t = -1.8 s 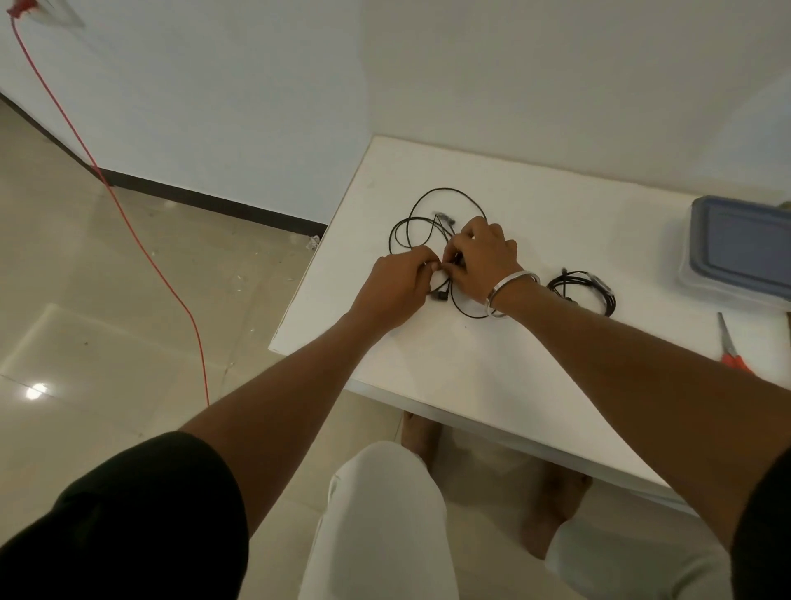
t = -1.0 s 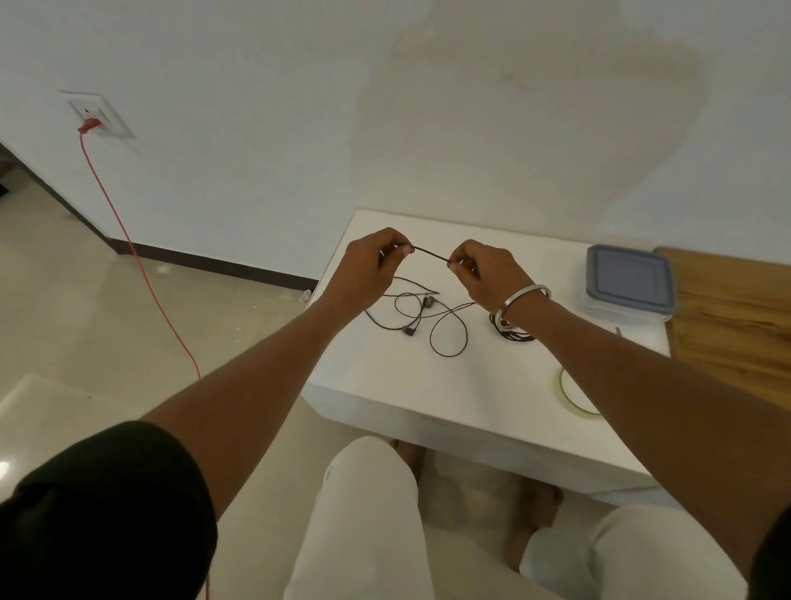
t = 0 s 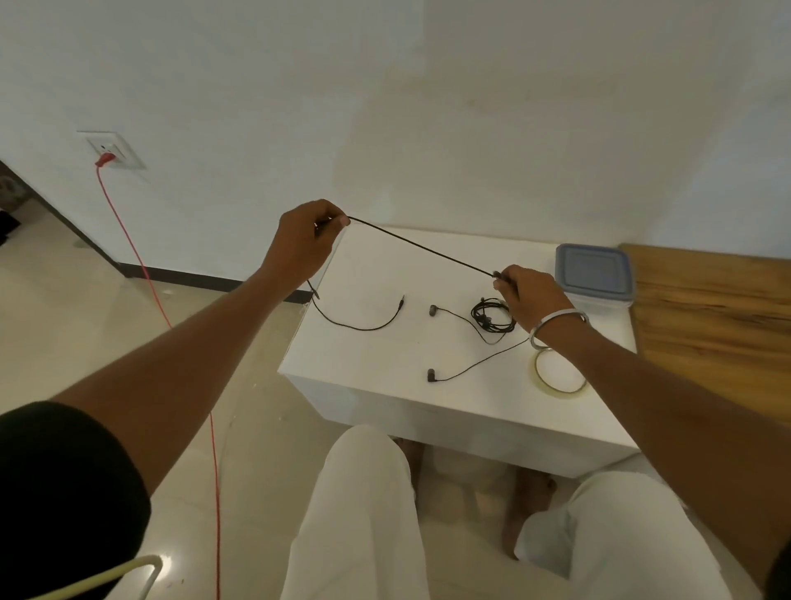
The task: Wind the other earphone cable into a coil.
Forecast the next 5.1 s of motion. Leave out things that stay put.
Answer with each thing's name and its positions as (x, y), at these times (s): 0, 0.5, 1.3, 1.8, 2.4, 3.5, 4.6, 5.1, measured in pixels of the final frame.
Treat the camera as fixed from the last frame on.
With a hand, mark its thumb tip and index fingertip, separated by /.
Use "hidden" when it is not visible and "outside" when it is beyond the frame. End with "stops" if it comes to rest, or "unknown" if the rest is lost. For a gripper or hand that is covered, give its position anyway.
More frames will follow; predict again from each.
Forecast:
black earphones with jack plug: (420, 278) (415, 349) (436, 354) (417, 353) (426, 353) (420, 327) (394, 338) (406, 333)
left hand: (344, 219)/(346, 225) (402, 354)/(400, 364) (463, 359)/(444, 321) (415, 346)/(417, 344) (427, 356)/(417, 357) (372, 240)/(385, 235) (398, 292)/(413, 295) (426, 277)/(440, 286)
right hand: (498, 279)/(505, 289) (501, 338)/(490, 343) (482, 338)/(467, 323) (459, 316)/(459, 314) (459, 363)/(451, 356) (494, 371)/(482, 374) (408, 305)/(413, 310) (423, 293)/(445, 279)

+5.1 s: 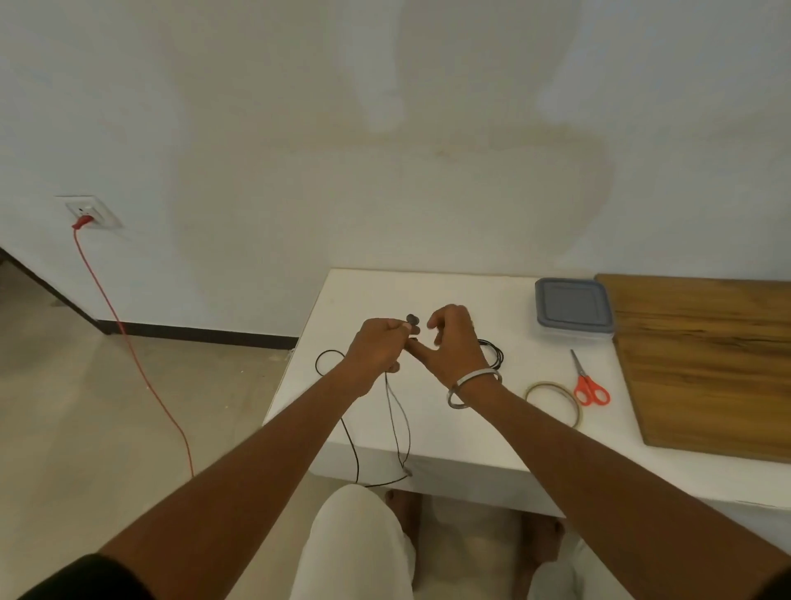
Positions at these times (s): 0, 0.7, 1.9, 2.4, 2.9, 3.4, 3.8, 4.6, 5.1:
black earphones with jack plug: (389, 384) (392, 399) (413, 397) (412, 392) (408, 392) (415, 400) (422, 392) (435, 381) (432, 388)
left hand: (406, 325)/(420, 333) (414, 364)/(411, 351) (433, 386)/(444, 392) (433, 391)/(445, 400) (428, 382)/(434, 385) (415, 365)/(427, 368) (416, 375)/(430, 374) (451, 401)/(461, 415) (425, 398)/(431, 407)
right hand: (404, 341)/(425, 326) (418, 377)/(406, 358) (437, 321)/(413, 321) (451, 332)/(430, 340) (445, 372)/(444, 393) (425, 398)/(427, 431) (430, 349)/(418, 378) (457, 322)/(437, 338) (440, 395)/(437, 399)

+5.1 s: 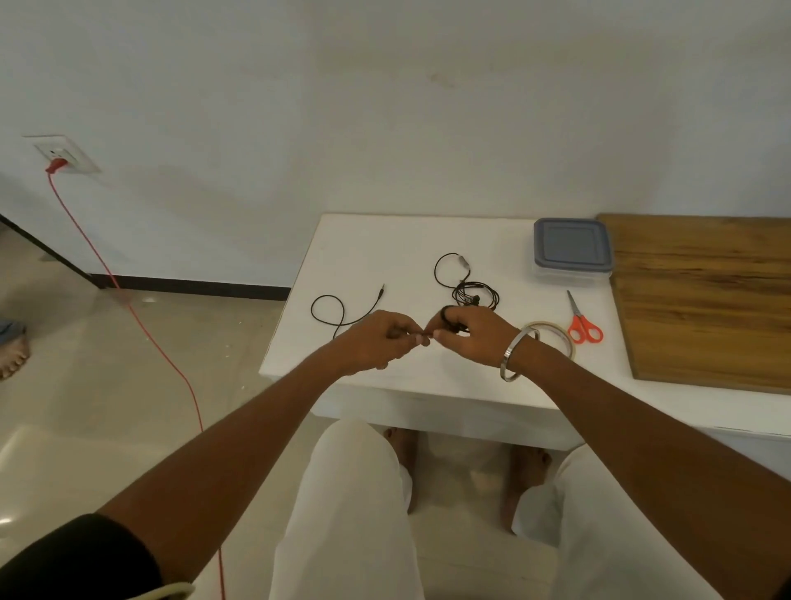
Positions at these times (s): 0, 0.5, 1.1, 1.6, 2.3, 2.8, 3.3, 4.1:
black earphones with jack plug: (426, 327) (422, 335) (422, 317) (435, 307) (429, 343) (429, 356) (433, 299) (437, 327)
left hand: (419, 336)/(426, 344) (411, 314)/(413, 319) (412, 343)/(416, 352) (441, 348)/(456, 355) (412, 334)/(411, 340) (399, 315)/(407, 324) (431, 350)/(446, 363) (410, 324)/(415, 341)
right hand: (435, 333)/(432, 337) (421, 345)/(425, 376) (424, 274)/(407, 296) (444, 260)/(415, 281) (430, 354)/(447, 356) (410, 334)/(411, 366) (442, 253)/(421, 270) (429, 338)/(442, 345)

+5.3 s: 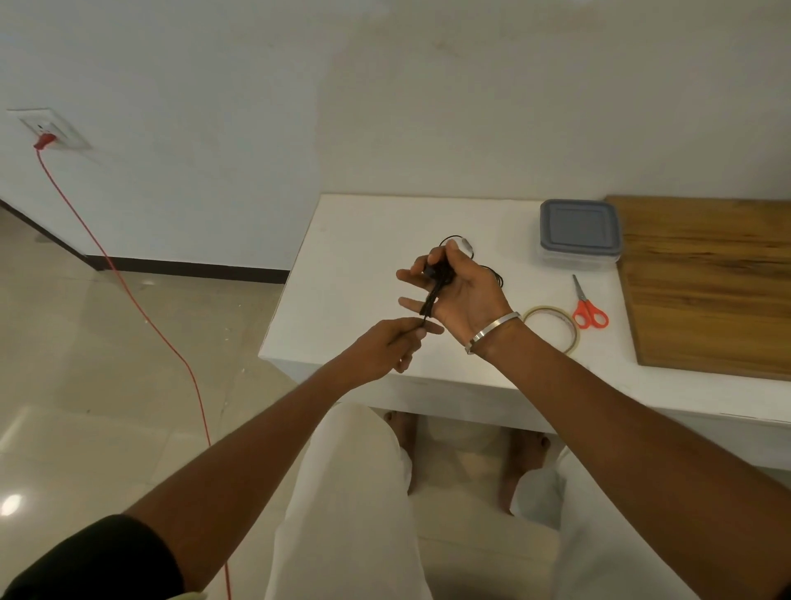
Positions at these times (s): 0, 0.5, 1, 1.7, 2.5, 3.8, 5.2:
black earphones with jack plug: (435, 285) (445, 290) (429, 301) (423, 329) (422, 326) (410, 331) (403, 327)
left hand: (421, 328)/(437, 337) (424, 338)/(440, 344) (427, 322)/(418, 328) (409, 311)/(389, 303) (422, 316)/(429, 317) (403, 313)/(415, 320) (391, 305)/(404, 303)
right hand: (443, 245)/(429, 265) (439, 260)/(420, 283) (418, 294)/(419, 316) (418, 289)/(399, 306) (408, 331)/(403, 341) (423, 327)/(417, 302) (425, 309)/(427, 295)

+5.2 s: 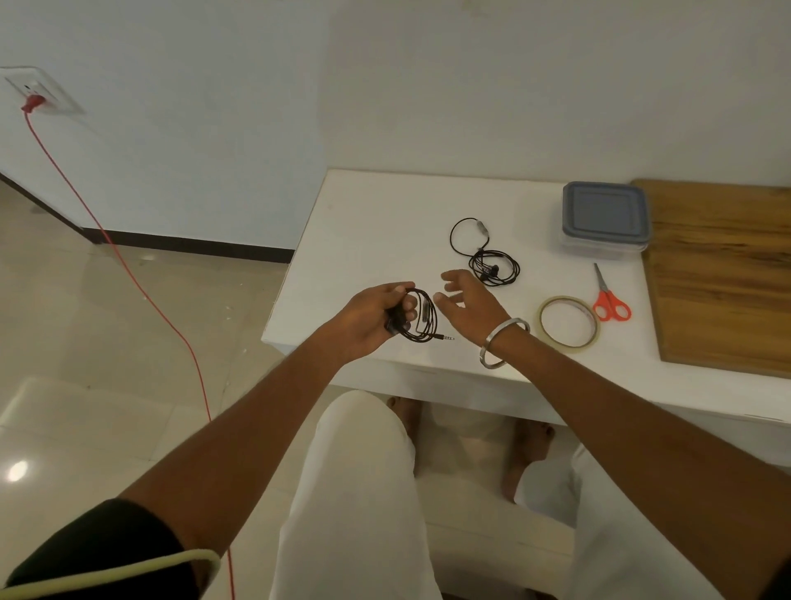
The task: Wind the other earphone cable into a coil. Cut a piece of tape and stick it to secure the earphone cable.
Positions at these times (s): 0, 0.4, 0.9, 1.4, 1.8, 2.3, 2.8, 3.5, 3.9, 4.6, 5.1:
black earphones with jack plug: (415, 315) (401, 293) (394, 272) stops
roll of clear tape: (567, 323) (567, 323) (567, 323) (567, 323) (567, 323) (567, 323) (567, 323) (567, 323) (568, 324) (563, 309) (549, 316)
left hand: (403, 291)/(416, 289) (387, 277)/(405, 271) (390, 266)/(386, 260) (375, 265)/(377, 260) (385, 266)/(384, 255) (400, 261)/(393, 239) (455, 279)/(450, 247) (550, 349)/(554, 318) (562, 355)/(567, 342) (557, 338)/(563, 329) (533, 347)/(541, 340)
right hand: (438, 296)/(441, 281) (413, 283)/(408, 287) (409, 262)/(414, 259) (410, 262)/(415, 257) (406, 261)/(413, 252) (426, 267)/(423, 248) (519, 278)/(516, 252) (609, 333)/(606, 314) (614, 330)/(612, 312) (609, 283)/(579, 291) (582, 283)/(567, 285)

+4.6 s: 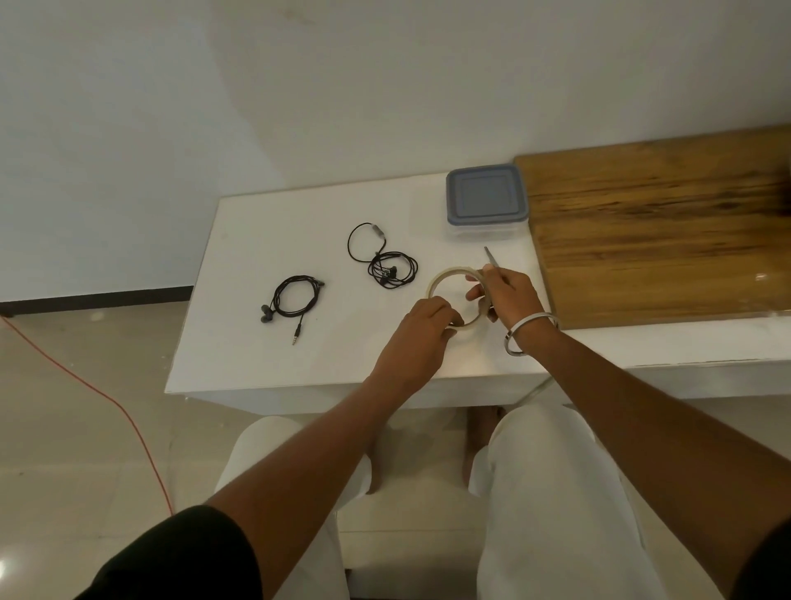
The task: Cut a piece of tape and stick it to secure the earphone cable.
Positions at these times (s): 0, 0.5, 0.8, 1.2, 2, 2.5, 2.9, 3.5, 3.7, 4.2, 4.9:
roll of clear tape: (457, 298) (441, 309) (433, 315) (425, 312) (420, 338) (412, 341) (412, 347) (408, 354) (408, 354) (414, 352) (418, 351)
left hand: (452, 330)/(457, 319) (429, 344)/(436, 335) (419, 343)/(427, 325) (440, 314)/(430, 286) (445, 317)/(429, 297) (434, 316)/(439, 314) (439, 333)/(439, 319) (433, 328)/(437, 305) (435, 330)/(436, 304) (441, 336)/(434, 300) (440, 333)/(431, 293)
right hand: (490, 265)/(467, 279) (460, 272)/(449, 276) (445, 278)/(441, 282) (436, 279)/(436, 283) (438, 292)/(434, 293) (439, 287)/(436, 290) (437, 295)/(434, 296) (434, 293)/(431, 295) (430, 292)/(428, 294) (425, 285)/(425, 286) (500, 283)/(515, 283)

